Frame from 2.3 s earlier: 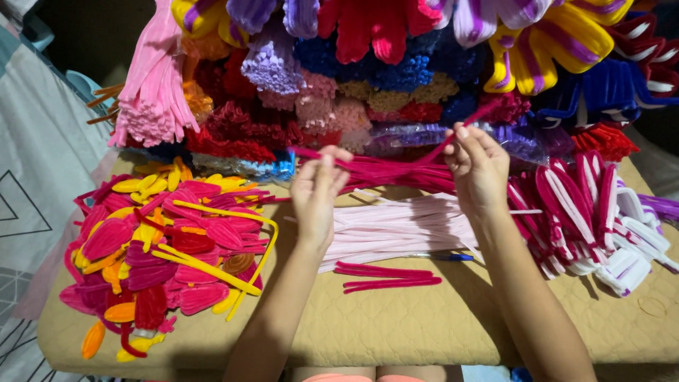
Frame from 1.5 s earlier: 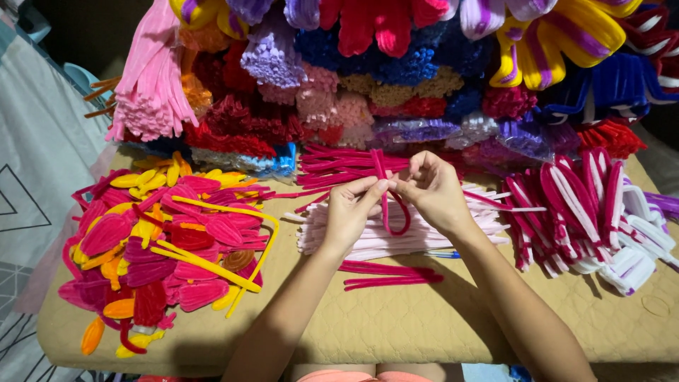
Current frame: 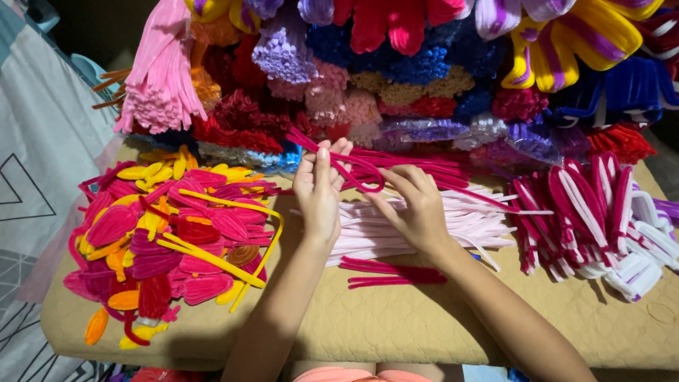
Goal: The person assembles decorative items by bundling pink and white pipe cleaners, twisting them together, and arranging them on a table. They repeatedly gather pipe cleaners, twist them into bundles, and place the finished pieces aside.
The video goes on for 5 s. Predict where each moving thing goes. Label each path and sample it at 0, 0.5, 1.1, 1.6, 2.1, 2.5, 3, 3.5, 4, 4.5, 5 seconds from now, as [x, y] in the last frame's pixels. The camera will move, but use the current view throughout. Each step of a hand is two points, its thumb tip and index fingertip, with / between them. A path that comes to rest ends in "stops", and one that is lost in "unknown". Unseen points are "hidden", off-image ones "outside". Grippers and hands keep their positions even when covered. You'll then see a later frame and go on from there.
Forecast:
magenta pipe cleaner: [342, 163] [332, 159] [341, 140] [374, 179] [386, 288] stops
magenta pipe cleaner: hidden hidden hidden hidden hidden hidden hidden [412, 129] [358, 162] [319, 145] [330, 146]
left hand: [323, 149]/[330, 142] [317, 149]/[324, 140] [382, 164]/[384, 169] [362, 150]/[359, 162] [302, 134]/[311, 120] [313, 140]/[325, 127] [325, 142]/[338, 131] [364, 156]/[376, 155] [350, 150]/[363, 144] [285, 128]/[293, 116] [288, 130]/[295, 117]
right hand: [370, 194]/[379, 169] [377, 187]/[375, 181] [377, 187]/[372, 184] [410, 220]/[405, 220] [436, 250]/[438, 237] [414, 171]/[408, 168] [402, 170]/[399, 163] [430, 149]/[426, 142] [394, 195]/[387, 193] [416, 198]/[410, 192] [438, 191]/[434, 183]

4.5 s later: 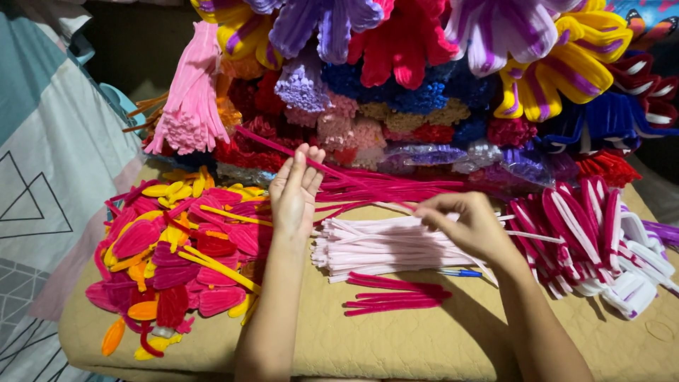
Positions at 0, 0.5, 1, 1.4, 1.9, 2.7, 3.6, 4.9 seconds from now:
magenta pipe cleaner: [329, 170] [339, 171] [285, 157] [353, 169] [393, 177] [409, 168] [403, 221] [407, 232]
left hand: [299, 155]/[306, 144] [301, 157]/[307, 145] [233, 155]/[236, 140] [319, 162]/[321, 149] [348, 175]/[351, 164] [341, 172]/[347, 158] [386, 190]/[392, 186] [416, 212]/[419, 206]
right hand: [418, 219]/[412, 213] [438, 212]/[434, 206] [462, 196]/[461, 192] [403, 201]/[404, 175] [443, 185]/[446, 164] [470, 164]/[469, 169] [415, 188]/[419, 170] [414, 199]/[410, 202]

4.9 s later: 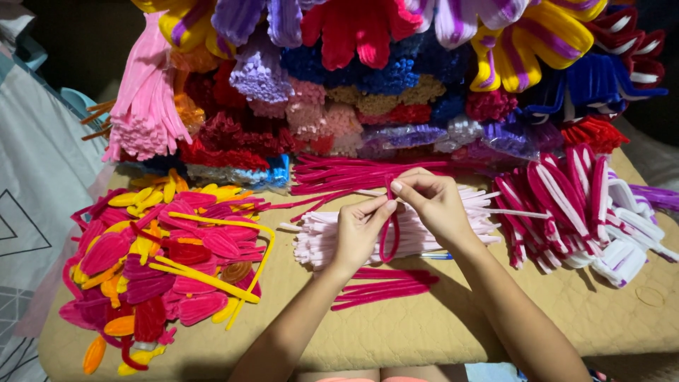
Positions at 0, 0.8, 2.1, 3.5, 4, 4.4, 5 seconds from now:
magenta pipe cleaner: [389, 221] [328, 181] [322, 181] [372, 310] stops
left hand: [395, 200]/[398, 193] [303, 168]/[309, 158] [301, 167]/[306, 155] [313, 158]/[326, 153] [346, 172]/[365, 180] [317, 160]/[339, 162] [286, 153]/[298, 140]
right hand: [391, 186]/[388, 191] [367, 211]/[370, 192] [362, 211]/[361, 206] [434, 242]/[425, 230] [408, 252]/[405, 247] [420, 252]/[419, 247] [409, 218]/[400, 212]

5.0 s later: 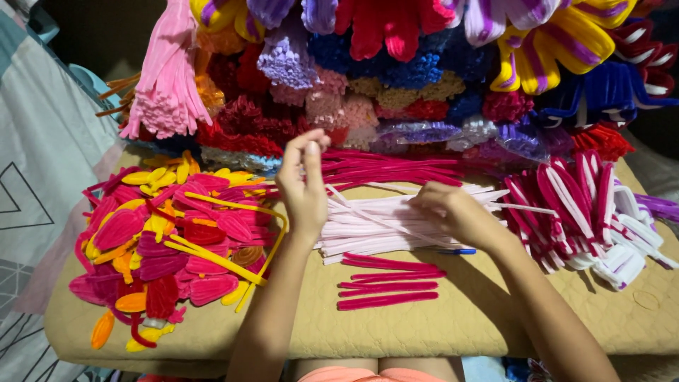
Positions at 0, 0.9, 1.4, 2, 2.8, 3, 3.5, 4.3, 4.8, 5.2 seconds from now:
pale pink-white pipe cleaner: [408, 193] [371, 181] [369, 165] [411, 166] [409, 213] [400, 210] [398, 217] [347, 178] [351, 171] [351, 159]
left hand: [310, 143]/[322, 131] [334, 155]/[341, 139] [304, 148]/[308, 130] [337, 160]/[341, 143] [367, 174]/[376, 167] [393, 187]/[398, 180] [403, 196]/[408, 192] [329, 167]/[336, 158] [340, 166]/[346, 153] [379, 178]/[380, 170]
right hand: [422, 215]/[412, 209] [407, 207]/[402, 208] [438, 187]/[438, 180] [486, 154]/[485, 143] [456, 163]/[469, 145] [412, 189]/[435, 192] [402, 206]/[423, 199] [382, 211]/[384, 196] [387, 207]/[385, 204] [408, 213]/[406, 205]

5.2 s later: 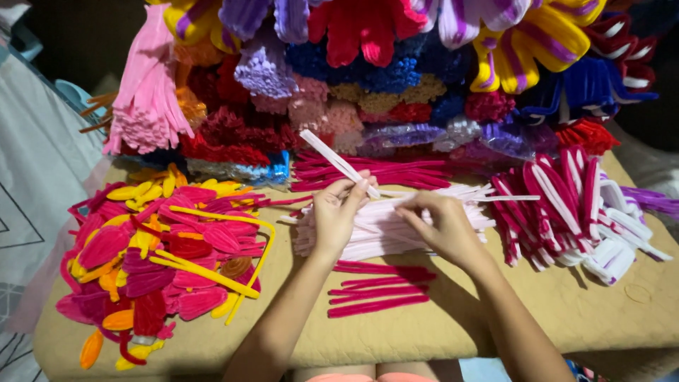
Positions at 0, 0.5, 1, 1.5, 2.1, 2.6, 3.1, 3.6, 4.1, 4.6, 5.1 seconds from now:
magenta pipe cleaner: [381, 268] [380, 269] [385, 148] [374, 152] [393, 167] [370, 176] [369, 177] [366, 175] [384, 159] [380, 173] [341, 154]
pale pink-white pipe cleaner: [339, 163] [347, 158] [360, 161] [367, 166] [363, 171] [345, 159] [339, 178] [343, 171] [382, 155] [379, 168] [336, 152]
left hand: [368, 181]/[369, 173] [373, 186]/[371, 177] [386, 190]/[384, 189] [393, 198]/[391, 197] [394, 197]/[390, 194] [381, 189]/[377, 183] [381, 202]/[376, 199] [392, 200]/[384, 197] [397, 206]/[397, 202] [396, 208]/[392, 211] [374, 189]/[375, 186]
right hand: [398, 215]/[397, 207] [422, 275]/[423, 271] [403, 200]/[402, 194] [393, 207]/[392, 203] [403, 197]/[399, 199] [390, 206]/[389, 212] [399, 203]/[398, 206] [393, 209]/[392, 209] [387, 216]/[388, 218] [409, 248]/[413, 245] [439, 285]/[440, 280]

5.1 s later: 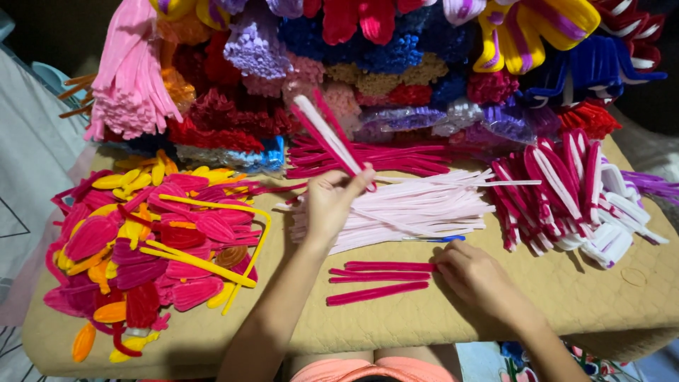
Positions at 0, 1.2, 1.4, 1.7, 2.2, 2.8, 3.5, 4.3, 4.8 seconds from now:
magenta pipe cleaner: [336, 138] [369, 154] [376, 170] [278, 128] [260, 129] [278, 137] [331, 158] [356, 150] [367, 149]
magenta pipe cleaner: [390, 266] [385, 152] [414, 153] [385, 158] [381, 162] [373, 165] [353, 169] [360, 161] [372, 159]
pale pink-white pipe cleaner: [331, 136] [367, 152] [371, 165] [275, 131] [259, 132] [275, 140] [327, 159] [353, 145] [365, 147]
left hand: [371, 174]/[372, 171] [395, 191]/[390, 189] [398, 190]/[395, 190] [324, 151]/[326, 153] [307, 145]/[309, 155] [322, 155]/[323, 168] [373, 184]/[369, 194] [394, 193]/[392, 191] [397, 192]/[393, 195]
right hand: [435, 271]/[437, 266] [393, 190]/[393, 189] [400, 186]/[395, 184] [406, 183]/[405, 185] [409, 184]/[406, 186] [404, 190]/[402, 191] [382, 196]/[381, 194] [388, 198]/[389, 199] [387, 204]/[384, 204]

